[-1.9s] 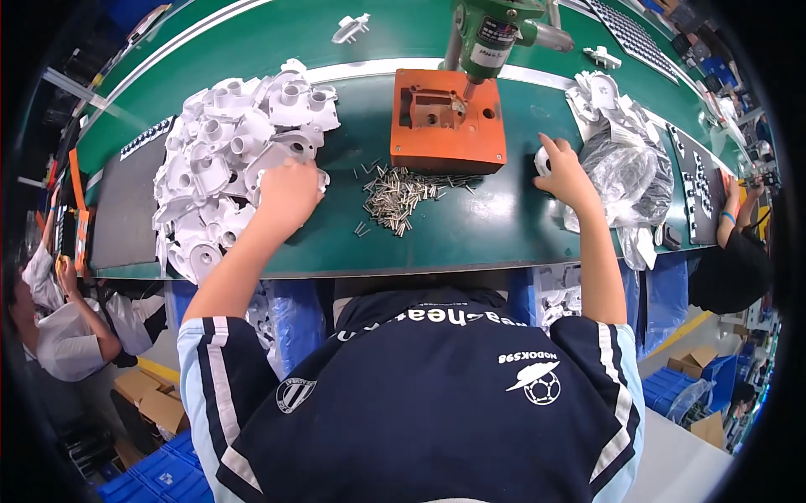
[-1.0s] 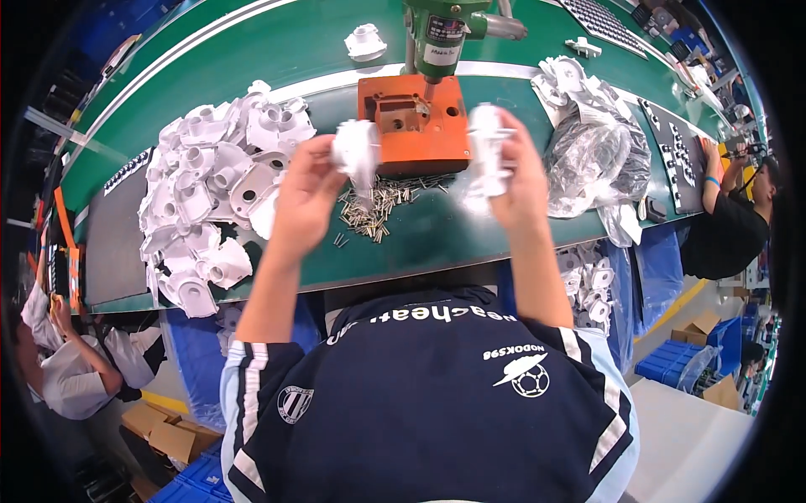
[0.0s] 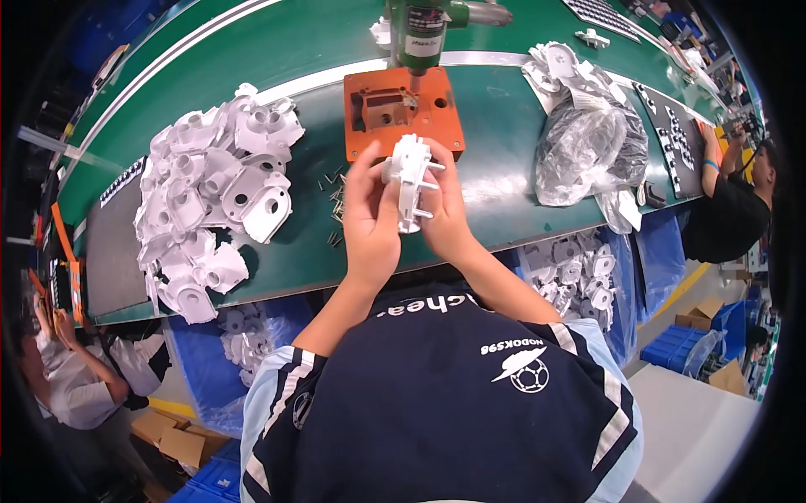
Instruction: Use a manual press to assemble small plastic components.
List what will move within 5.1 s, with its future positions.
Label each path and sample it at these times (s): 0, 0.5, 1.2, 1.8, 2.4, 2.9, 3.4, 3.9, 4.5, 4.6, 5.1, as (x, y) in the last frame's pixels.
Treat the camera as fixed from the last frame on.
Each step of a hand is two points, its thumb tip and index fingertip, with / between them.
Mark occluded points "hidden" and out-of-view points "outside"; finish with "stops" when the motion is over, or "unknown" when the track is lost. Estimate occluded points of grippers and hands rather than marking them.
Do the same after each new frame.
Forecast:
white plastic housing with tube socket: (402, 176) (368, 123) (395, 102) (393, 106) (392, 109) (391, 104) (394, 100) (400, 102) (399, 102) (402, 102) (394, 104)
white plastic cover with pegs: (416, 180) (381, 127) (409, 113) (411, 119) (412, 120) (408, 116) (415, 112) (421, 112) (420, 113) (424, 113) (413, 118)
left hand: (392, 184)/(376, 151) (364, 159)/(358, 142) (386, 122)/(382, 112) (412, 160)/(388, 122) (413, 160)/(387, 121) (410, 156)/(384, 112) (420, 159)/(400, 109) (416, 139)/(394, 103) (409, 134)/(395, 113) (410, 133)/(395, 111) (398, 132)/(385, 110)
right hand: (422, 169)/(412, 140) (561, 140)/(562, 124) (561, 173)/(567, 173) (563, 172)/(571, 166) (590, 160)/(590, 160) (427, 95)/(429, 88) (427, 116)/(425, 108) (399, 193)/(391, 179) (458, 160)/(457, 154) (471, 134)/(468, 125) (425, 98)/(428, 94)

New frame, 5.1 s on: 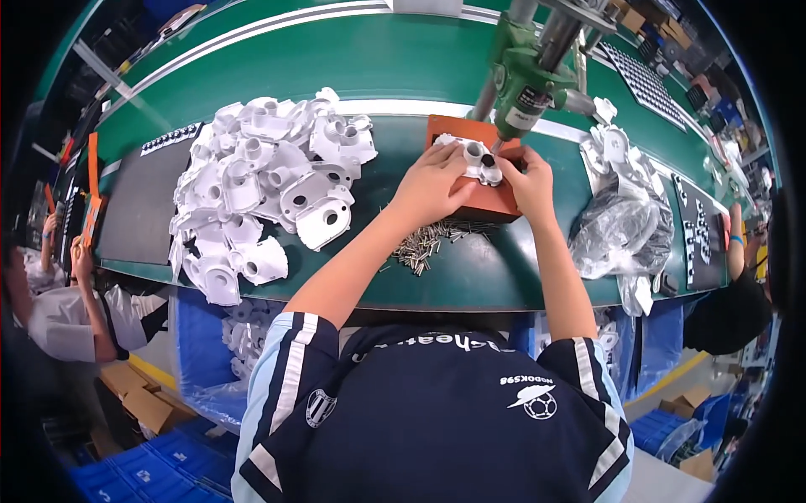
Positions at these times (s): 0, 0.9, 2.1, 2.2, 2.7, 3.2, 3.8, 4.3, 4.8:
white plastic housing with tube socket: (472, 156) (474, 157) (497, 156) (513, 157) (487, 152) (462, 160) (485, 35) stops
white plastic cover with pegs: (485, 174) (488, 173) (511, 175) (525, 177) (497, 167) (455, 178) (483, 38) stops
white plastic housing with tube socket: hidden hidden hidden hidden hidden hidden hidden (346, 143) (388, 149)
metal press lever with red knob: hidden hidden hidden (678, 148) (641, 119) (613, 83) (586, 53) stops
left hand: (471, 183)/(464, 159) (478, 185)/(471, 153) (491, 181)/(496, 158) (458, 177)/(459, 152) (481, 154)/(475, 124) (466, 172)/(468, 143) (408, 87)/(397, 61) (336, 165)/(334, 146) (364, 109)/(369, 98)

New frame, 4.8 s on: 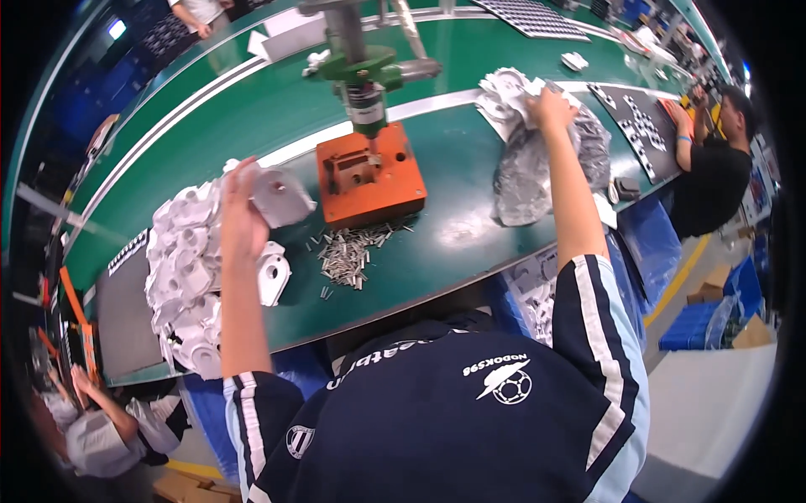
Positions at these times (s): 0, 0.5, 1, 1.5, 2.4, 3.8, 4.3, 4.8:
white plastic housing with tube socket: (280, 196) (360, 198) (393, 211) (363, 206) (356, 165) (351, 167) (345, 170) (345, 170)
white plastic cover with pegs: (535, 96) (451, 226) (406, 212) (376, 208) (369, 172) (364, 178) (352, 180) (352, 180)
left hand: (244, 174)/(247, 161) (343, 206)/(348, 191) (391, 234)/(382, 201) (357, 231)/(349, 210) (354, 186)/(349, 176) (377, 205)/(354, 172) (124, 184)/(109, 172) (129, 267)/(121, 244)
right hand: (524, 98)/(541, 93) (459, 239)/(456, 171) (406, 233)/(414, 185) (430, 198)/(434, 174) (535, 164)/(538, 155) (379, 165)/(376, 157) (416, 154)/(407, 134) (714, 269)/(708, 239)

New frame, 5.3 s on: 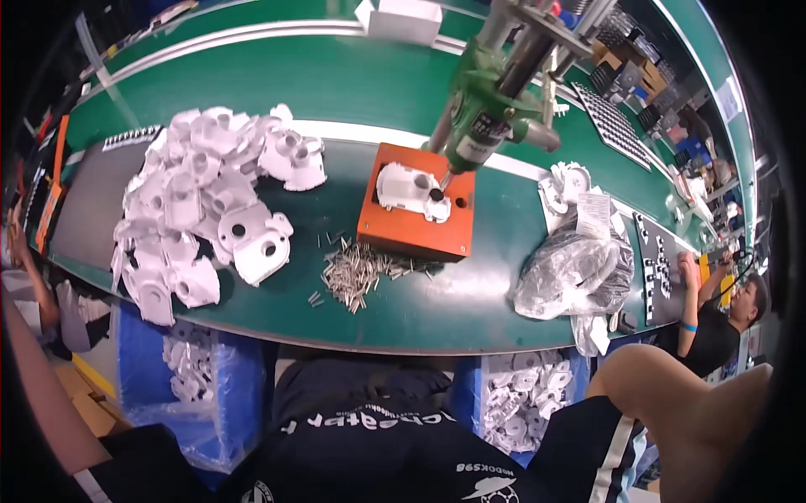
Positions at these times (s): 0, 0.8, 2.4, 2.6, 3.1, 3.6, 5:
right hand: (674, 393)/(683, 358) (731, 319)/(732, 259) unknown

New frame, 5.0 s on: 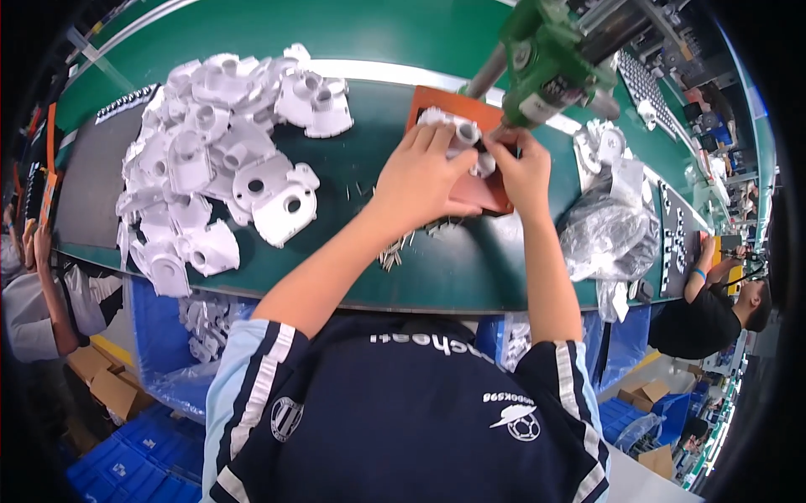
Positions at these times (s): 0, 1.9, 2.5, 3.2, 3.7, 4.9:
white plastic housing with tube socket: (460, 136) (488, 149) (417, 56) (437, 32) stops
white plastic cover with pegs: (480, 165) (490, 163) (413, 77) (439, 42) stops
white plastic housing with tube socket: (286, 211) (286, 211) (286, 211) (286, 211) (305, 193) (423, 229)
white plastic cover with pegs: hidden hidden hidden (603, 150) (603, 141) (441, 233)
left hand: (467, 204)/(469, 155) (480, 146)/(488, 118) (416, 61)/(389, 36) (318, 166)/(316, 141) (291, 208)/(290, 191) (405, 228)/(417, 192)
right hand: (490, 140)/(496, 137) (650, 54)/(628, 47) (537, 261)/(533, 257) (590, 170)/(599, 162) (614, 150)/(625, 143) (433, 269)/(451, 206)

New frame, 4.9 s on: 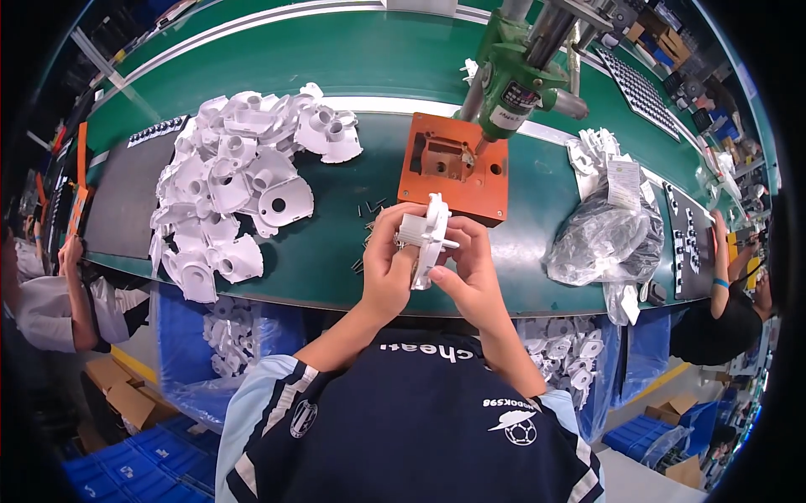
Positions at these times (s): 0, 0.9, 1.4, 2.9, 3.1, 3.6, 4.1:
white plastic housing with tube socket: (419, 235) (452, 164) (456, 157) stops
white plastic cover with pegs: (436, 239) (461, 179) (470, 176) stops
left hand: (405, 236)/(414, 204) (431, 182)/(441, 168) (451, 190)/(450, 172) (456, 217)/(450, 168) stops
right hand: (429, 269)/(444, 215) (598, 256)/(604, 252) (594, 265)/(601, 254) (451, 247)/(452, 237) (447, 248)/(453, 237) (487, 226)/(492, 223) (482, 155)/(483, 153)

